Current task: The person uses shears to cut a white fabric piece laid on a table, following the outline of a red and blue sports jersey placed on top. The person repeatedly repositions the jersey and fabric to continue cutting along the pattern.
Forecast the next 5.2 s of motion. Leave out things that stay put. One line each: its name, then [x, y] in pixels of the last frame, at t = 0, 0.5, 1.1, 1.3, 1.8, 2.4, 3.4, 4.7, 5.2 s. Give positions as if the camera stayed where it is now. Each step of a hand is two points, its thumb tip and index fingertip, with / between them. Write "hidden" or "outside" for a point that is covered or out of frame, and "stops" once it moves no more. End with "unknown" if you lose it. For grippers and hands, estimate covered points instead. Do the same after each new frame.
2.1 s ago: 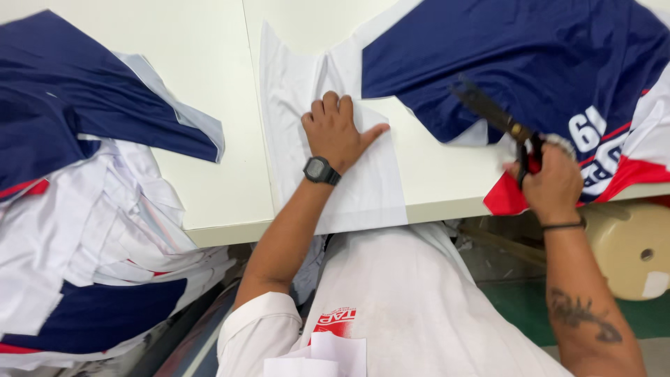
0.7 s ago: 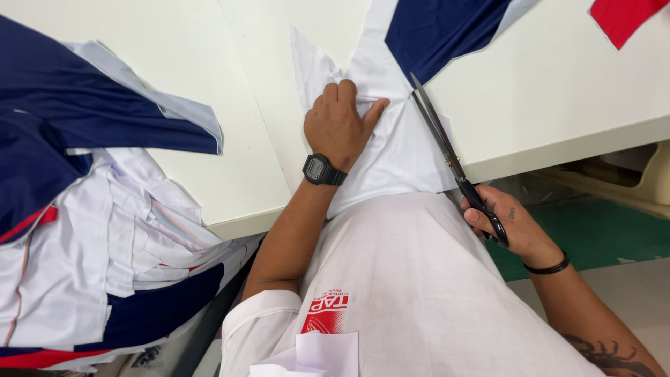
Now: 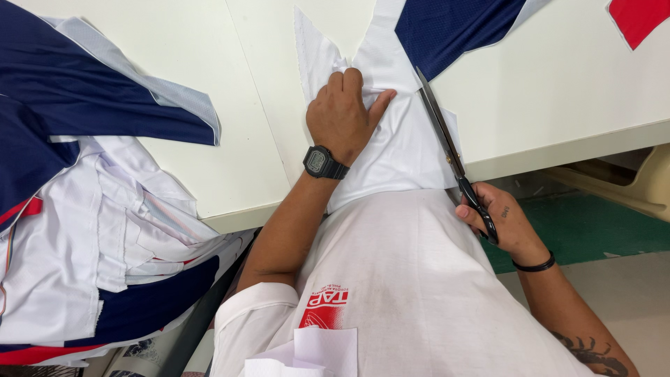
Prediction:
black tailor's shears: [455, 163] [457, 160] [445, 144] [439, 141] [433, 132] [424, 120] [418, 96] outside outside
navy and red jersey panel: [459, 25] [459, 25] [459, 25] [459, 25] [459, 25] [459, 25] [459, 25] [493, 72] [450, 65]
wide white fabric piece: [387, 131] [386, 131] [377, 131] [375, 131] [372, 130] [370, 128] [359, 196] hidden hidden
left hand: [395, 94]/[357, 96] [392, 94]/[355, 93] [388, 95]/[350, 91] [385, 95]/[348, 92] [384, 95]/[347, 92] [381, 96]/[344, 94] [360, 213]/[349, 220] [359, 65]/[341, 28] [263, 86]/[264, 76]
right hand: [454, 209]/[467, 213] [454, 208]/[471, 211] [448, 191]/[461, 197] [441, 185]/[455, 192] [439, 176]/[453, 183] [426, 164]/[446, 175] [441, 125]/[446, 142] [617, 36]/outside outside

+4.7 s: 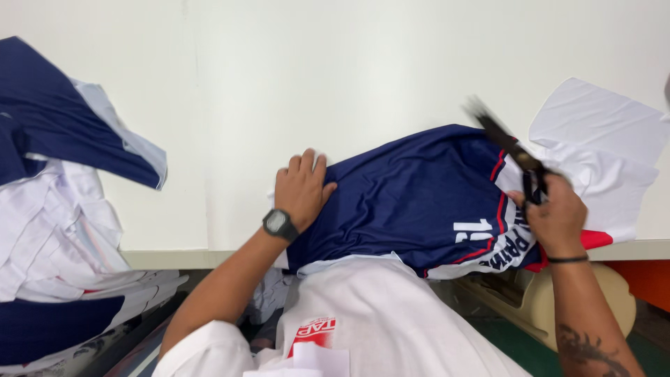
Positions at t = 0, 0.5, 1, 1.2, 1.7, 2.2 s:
black tailor's shears: [520, 157] [455, 75] [445, 115] [441, 132] [522, 125] [452, 157]
navy and red jersey panel: [429, 204] [405, 189] [356, 43] [358, 74] [376, 163] [412, 182]
narrow white fabric strip: hidden [246, 250] [212, 44] [209, 77] [248, 183] [307, 216]
left hand: [333, 183]/[322, 157] [254, 187]/[256, 179] [295, 103]/[270, 74] [287, 163]/[262, 139] [281, 252]/[273, 241] [322, 185]/[311, 164]
right hand: [509, 192]/[543, 181] [500, 90]/[498, 75] unknown

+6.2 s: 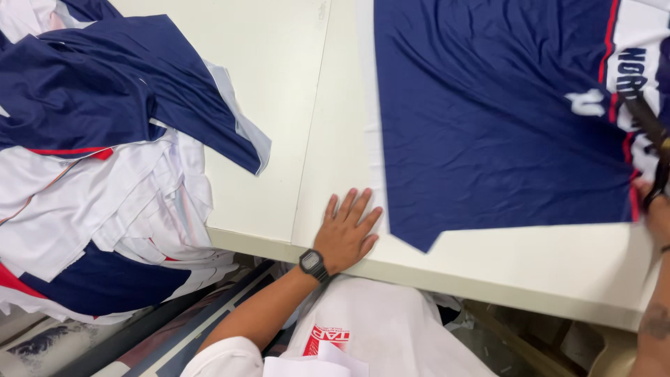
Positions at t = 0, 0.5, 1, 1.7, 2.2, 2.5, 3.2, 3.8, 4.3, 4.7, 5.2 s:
black tailor's shears: hidden [464, 316] [430, 330] [420, 318] [417, 297] [413, 290] [411, 287] [408, 264] [407, 262] [406, 241] [403, 238]
narrow white fabric strip: [371, 115] [371, 115] [400, 203] [400, 212] [399, 207] [397, 207] [395, 202] [394, 200] [392, 190] [395, 182] [392, 181]
left hand: [376, 237]/[378, 205] [397, 268]/[403, 244] [396, 264]/[401, 244] [396, 257]/[397, 248] [396, 255]/[397, 246] [395, 255]/[396, 246] [394, 254]/[395, 246] [393, 256]/[393, 247] [392, 234]/[394, 223] [390, 221]/[389, 205] [390, 218]/[389, 204]

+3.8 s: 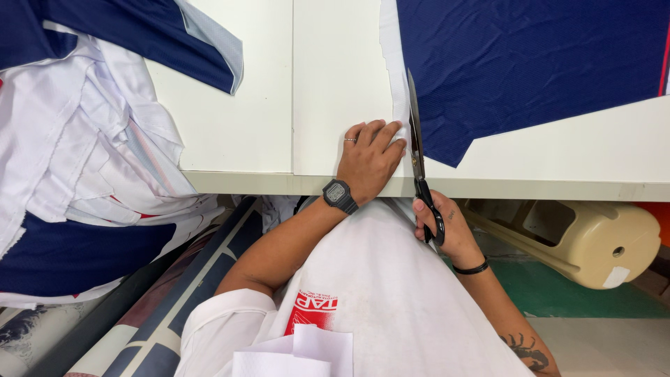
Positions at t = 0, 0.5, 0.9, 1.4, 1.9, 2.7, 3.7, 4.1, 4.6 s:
black tailor's shears: [418, 159] [418, 157] [416, 133] [412, 129] [411, 104] [406, 100] [400, 57] [397, 38] [394, 44]
narrow white fabric strip: [398, 84] [393, 72] [395, 62] [391, 61] [390, 47] [385, 41] [389, 40] [389, 33] [386, 29]
left hand: [401, 152]/[401, 142] [399, 127]/[401, 114] [394, 112]/[392, 93] [394, 109]/[391, 91] [393, 108]/[391, 89] [392, 88]/[391, 71] [385, 48]/[382, 21] stops
right hand: [413, 199]/[417, 214] [419, 195]/[421, 214] [417, 171]/[420, 193] [408, 168]/[415, 190] [412, 140]/[413, 165] [406, 131]/[410, 154] [402, 90]/[405, 121] [402, 69]/[401, 102] [390, 73]/[402, 100]

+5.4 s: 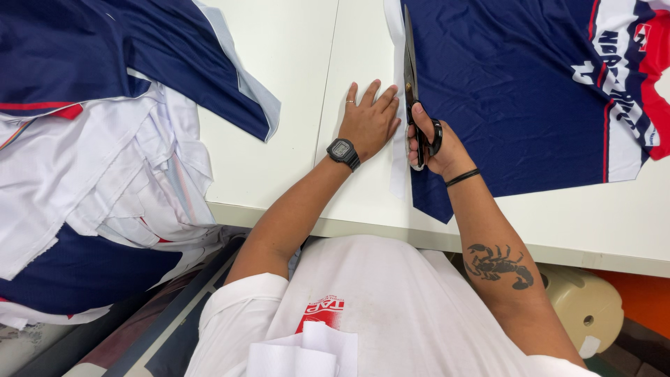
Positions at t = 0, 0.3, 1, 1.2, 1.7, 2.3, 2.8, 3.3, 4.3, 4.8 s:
black tailor's shears: [412, 90] [409, 88] [405, 57] [403, 54] [400, 48] [402, 20] [403, 7] outside [422, 47] [565, 199]
navy and red jersey panel: [539, 96] [539, 96] [539, 96] [539, 96] [539, 96] [539, 96] [539, 96] [539, 96] [539, 96] [550, 144]
narrow white fabric strip: [400, 99] [398, 94] [391, 84] [390, 82] [389, 78] [388, 72] [388, 70] [385, 71] [380, 55] [404, 126]
left hand: [397, 119]/[395, 100] [396, 113]/[393, 96] [388, 53]/[388, 24] [388, 51]/[388, 21] [387, 48]/[387, 17] [386, 47]/[387, 16] [386, 46]/[386, 17] [384, 47]/[384, 17] [377, 49]/[378, 20] [393, 177]/[393, 159]
right hand: [416, 102]/[411, 133] [404, 106]/[410, 131] [404, 71]/[401, 106] [402, 66]/[400, 102] [398, 62]/[398, 95] [401, 26]/[400, 64] [402, 14]/[400, 56] [393, 5]/[398, 41] [412, 87]/[430, 104] [533, 235]/[567, 238]

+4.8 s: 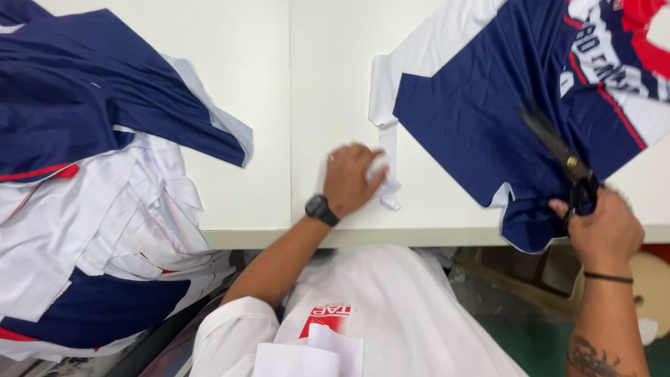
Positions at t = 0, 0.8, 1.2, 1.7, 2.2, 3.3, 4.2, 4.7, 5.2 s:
black tailor's shears: [569, 162] [441, 186] [434, 173] [434, 175] [519, 182] [437, 221] [432, 209] [434, 202] [436, 177]
navy and red jersey panel: [534, 110] [526, 128] [526, 128] [526, 128] [517, 114] [548, 156] stops
narrow white fabric strip: [385, 120] [385, 129] [384, 128] [383, 130] [369, 118] [422, 131] [420, 128] [422, 125] hidden
left hand: [384, 170]/[382, 153] [390, 173]/[387, 154] [389, 176]/[385, 157] [388, 176]/[384, 157] [369, 97]/[356, 75] [417, 162]/[417, 152] stops
right hand: [543, 205]/[581, 203] [453, 218]/[460, 228] [447, 204]/[458, 215] [451, 210]/[460, 217] [513, 219]/[550, 202] [438, 260]/[426, 265] [426, 239]/[423, 253] [429, 236]/[422, 249] [435, 210]/[424, 227]

